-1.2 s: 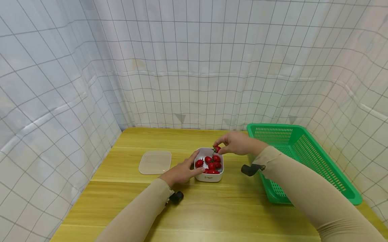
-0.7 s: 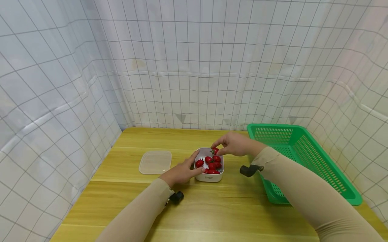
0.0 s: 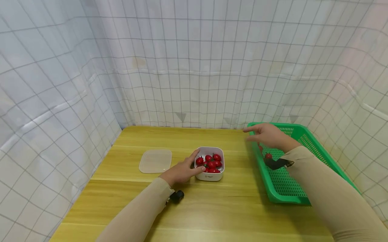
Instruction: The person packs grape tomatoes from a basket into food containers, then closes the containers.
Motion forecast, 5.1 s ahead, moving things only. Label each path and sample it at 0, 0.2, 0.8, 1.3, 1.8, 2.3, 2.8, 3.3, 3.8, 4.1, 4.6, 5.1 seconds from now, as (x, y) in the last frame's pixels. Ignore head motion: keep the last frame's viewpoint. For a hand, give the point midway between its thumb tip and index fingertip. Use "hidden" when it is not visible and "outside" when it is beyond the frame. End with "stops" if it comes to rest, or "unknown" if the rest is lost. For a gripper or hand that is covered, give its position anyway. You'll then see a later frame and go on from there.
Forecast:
red grape tomato: hidden (261, 148) (261, 148) hidden hidden hidden hidden hidden hidden (260, 147) (261, 147) (262, 129)
right hand: (237, 136) (253, 136) (252, 142) (250, 142) (250, 144) (251, 144) (250, 144) (251, 145) (250, 145) (251, 145) (250, 144) (253, 130)

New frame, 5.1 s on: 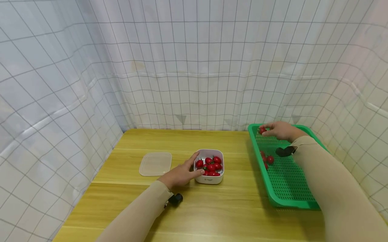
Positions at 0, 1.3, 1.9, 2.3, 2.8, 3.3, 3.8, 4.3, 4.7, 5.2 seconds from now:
red grape tomato: (263, 130) (215, 146) (201, 164) stops
right hand: (254, 132) (207, 148) (236, 135) (263, 151) (264, 159) stops

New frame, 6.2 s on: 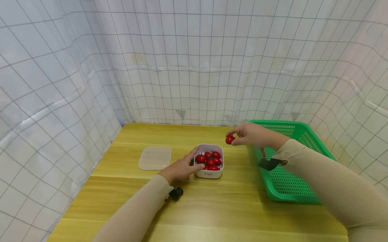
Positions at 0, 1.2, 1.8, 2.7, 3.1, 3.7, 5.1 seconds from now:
red grape tomato: (264, 155) (264, 155) (264, 155) (263, 153) (263, 148) (261, 129) hidden
right hand: (222, 141) (255, 139) (254, 151) (254, 153) (254, 149) (252, 132) (243, 138)

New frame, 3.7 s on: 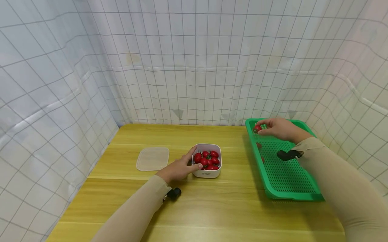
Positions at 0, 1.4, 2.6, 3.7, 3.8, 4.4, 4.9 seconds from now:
right hand: (249, 131) (240, 137) (254, 159) stops

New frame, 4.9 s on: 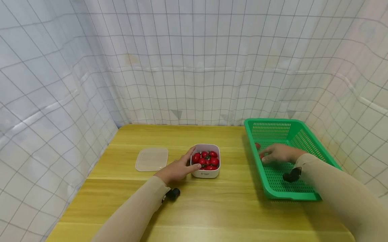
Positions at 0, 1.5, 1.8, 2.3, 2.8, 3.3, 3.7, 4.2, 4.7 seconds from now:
red grape tomato: (262, 156) (213, 140) (210, 144) hidden hidden hidden hidden hidden hidden
right hand: (253, 157) (206, 143) (202, 146) (206, 140) (249, 128) (251, 143) (249, 146) stops

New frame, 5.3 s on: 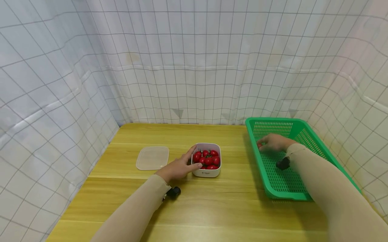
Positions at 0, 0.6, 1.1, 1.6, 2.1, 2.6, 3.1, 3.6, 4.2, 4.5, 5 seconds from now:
red grape tomato: (259, 145) (265, 125) (238, 123) (216, 132) hidden hidden hidden hidden hidden hidden hidden
left hand: (193, 154) (194, 153) (194, 154) (194, 154) (193, 154) (179, 148) (148, 144) (139, 153) (139, 157) stops
right hand: (251, 146) (256, 126) (229, 124) (208, 133) (204, 137) (193, 134) (160, 148) (154, 156) (156, 161) stops

